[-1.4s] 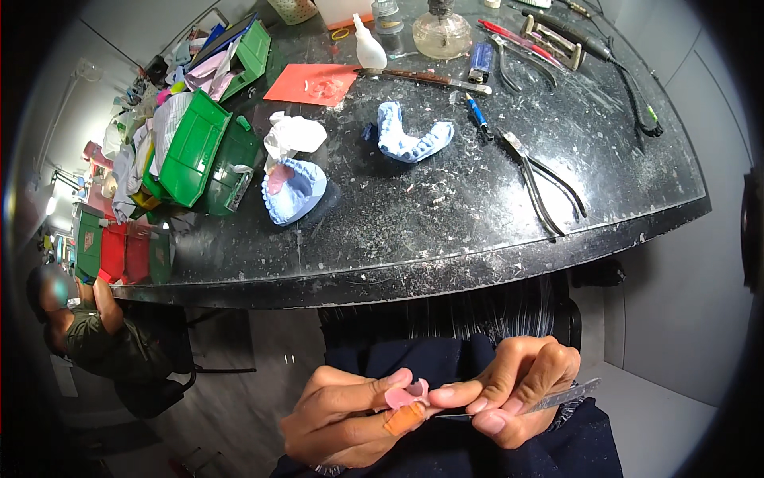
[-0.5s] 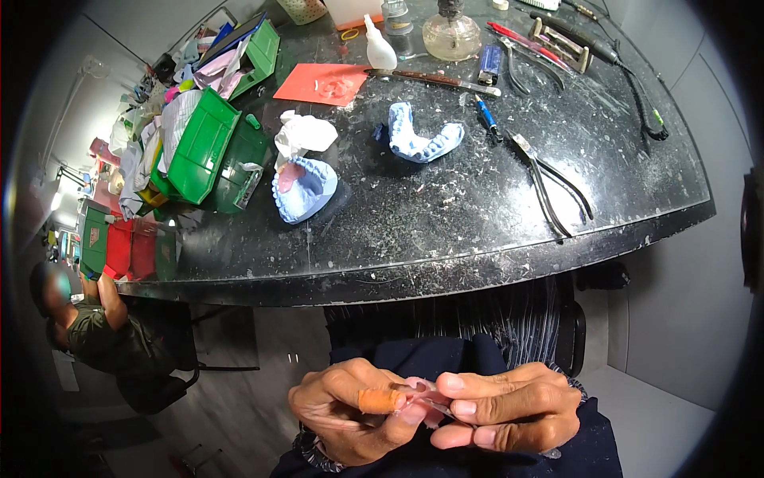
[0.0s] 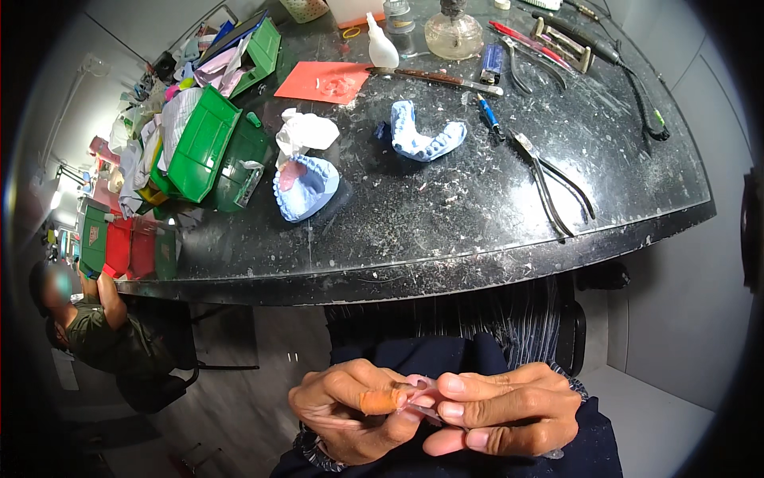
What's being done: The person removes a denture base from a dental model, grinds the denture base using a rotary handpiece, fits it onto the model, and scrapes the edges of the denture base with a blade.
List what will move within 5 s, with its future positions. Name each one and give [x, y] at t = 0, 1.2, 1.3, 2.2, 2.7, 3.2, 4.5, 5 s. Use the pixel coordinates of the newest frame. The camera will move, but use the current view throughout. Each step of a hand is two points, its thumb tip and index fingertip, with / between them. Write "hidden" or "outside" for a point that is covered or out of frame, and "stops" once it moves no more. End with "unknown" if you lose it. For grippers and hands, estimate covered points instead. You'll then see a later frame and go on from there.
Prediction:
pink partial denture base: [420, 397] [441, 397] [440, 396] [466, 388] [464, 394] [465, 407] [527, 288] [511, 318]
metal scalpel: [487, 430] [518, 422] [517, 422] [548, 380] [536, 389] [540, 390] [576, 331] [571, 326]
left hand: [419, 401]/[394, 399] [434, 415]/[409, 413] [436, 411]/[411, 412] [450, 403]/[390, 397] [440, 383]/[358, 368] [420, 407]/[291, 341] [457, 191]/[381, 108] [490, 341]/[460, 314]
right hand: [433, 437]/[473, 430] [459, 416]/[505, 402] [460, 417]/[504, 402] [450, 398]/[511, 382] [477, 399]/[505, 393] [488, 405]/[513, 393] [523, 283]/[561, 287] [508, 315]/[551, 309]

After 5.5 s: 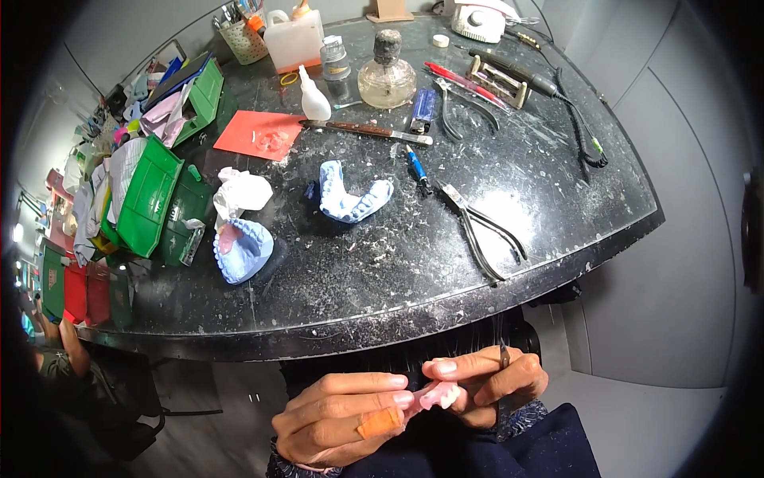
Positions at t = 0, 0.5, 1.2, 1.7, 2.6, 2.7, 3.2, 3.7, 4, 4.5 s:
pink partial denture base: [434, 397] [441, 416] [431, 438] [432, 437] [428, 448] [426, 447] [424, 448] [421, 451] [415, 453] [430, 451]
metal scalpel: [504, 385] [511, 389] [479, 395] [470, 394] [473, 406] [469, 406] [463, 406] [459, 408] [460, 410] [465, 410]
left hand: [418, 405]/[389, 405] [425, 426]/[388, 422] [403, 467]/outside [409, 473]/outside [430, 451]/outside [426, 450]/[393, 473] [412, 435]/[385, 466] [363, 424]/[374, 457] [394, 446]/outside [405, 452]/[379, 477]
right hand: [432, 397]/[468, 394] [441, 410]/[484, 392] [437, 427]/[460, 403] [443, 421]/[461, 402] [429, 434]/[458, 421] [424, 433]/[454, 421] [413, 437]/[446, 422] [411, 438]/[446, 424] [421, 440]/[448, 424] [425, 452]/[452, 426]

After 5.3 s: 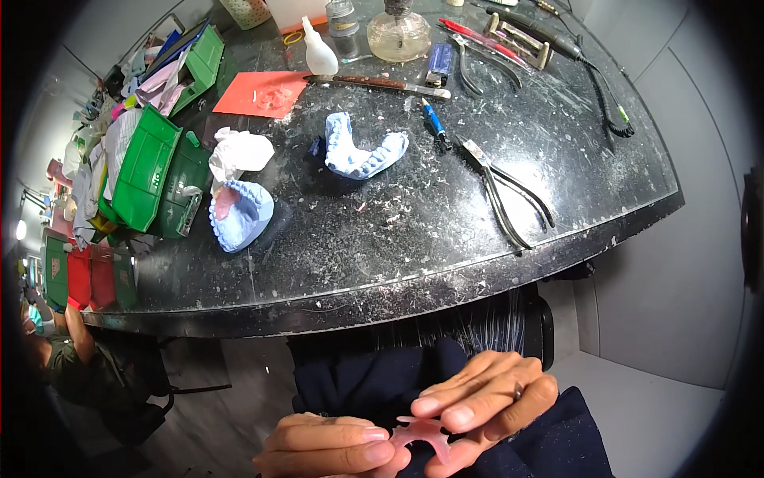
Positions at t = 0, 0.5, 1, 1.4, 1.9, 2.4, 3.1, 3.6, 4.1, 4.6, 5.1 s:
pink partial denture base: [424, 433] [412, 437] [398, 446] [376, 429] [382, 423] [395, 436] [397, 455] [406, 459] [399, 466] outside [399, 454]
metal scalpel: [518, 392] [516, 389] [498, 399] [504, 357] [509, 409] [505, 457] [504, 468] [508, 472] [506, 468] [535, 427] [501, 420]
left hand: [401, 445]/[370, 474] [402, 452]/outside [409, 437]/[307, 382] [378, 429]/[317, 320] [366, 419]/[360, 324] [385, 423]/[374, 348] [388, 445]/[377, 358] [394, 453]/[384, 370] [384, 453]/[377, 376] [398, 468]/[387, 392] [391, 433]/[384, 379]
right hand: [441, 467]/[492, 414] [432, 445]/[487, 410] [408, 449]/[472, 405] [590, 399]/[488, 374] [490, 436]/[472, 407] [434, 448]/[439, 445] [439, 445]/[447, 464] [444, 443]/[454, 461] [444, 453]/[452, 473] [474, 415]/[484, 417] [445, 433]/[450, 430]

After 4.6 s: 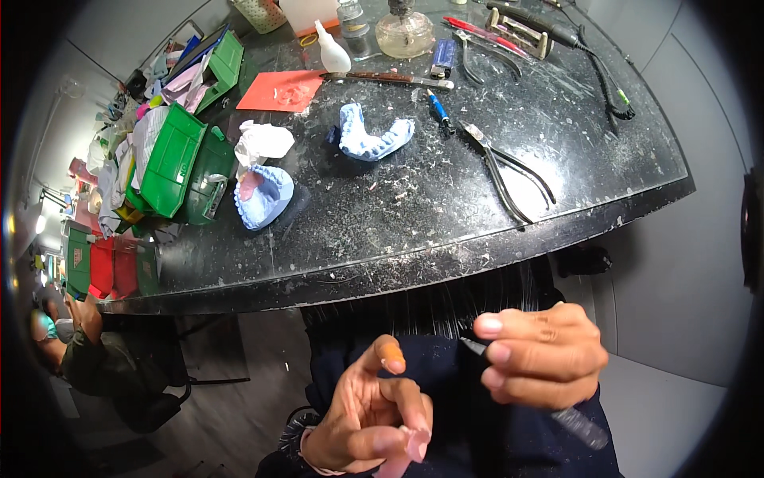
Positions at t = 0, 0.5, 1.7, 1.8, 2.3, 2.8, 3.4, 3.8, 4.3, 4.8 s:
pink partial denture base: [406, 452] [401, 420] [415, 412] [415, 413] [410, 410] [404, 447] [401, 447] [413, 446] [375, 324] [436, 259]
metal scalpel: [537, 397] [500, 383] [504, 378] [504, 379] [510, 374] [488, 411] [492, 424] [476, 407] [528, 182] [476, 143]
left hand: [398, 434]/[392, 355] [394, 396]/[391, 344] [403, 396]/[403, 351] [405, 401]/[404, 350] [399, 406]/[400, 336] [397, 436]/[298, 374] [392, 440]/[301, 358] [350, 442]/[301, 374] [368, 323]/[286, 272] [407, 279]/[349, 199]
right hand: [477, 382]/[484, 382] [447, 398]/[447, 384] [448, 404]/[462, 394] [448, 404]/[462, 393] [459, 419]/[470, 395] [437, 452]/[459, 438] [461, 442]/[464, 444] [452, 440]/[459, 431] [536, 150]/[524, 116] [452, 262]/[440, 226]

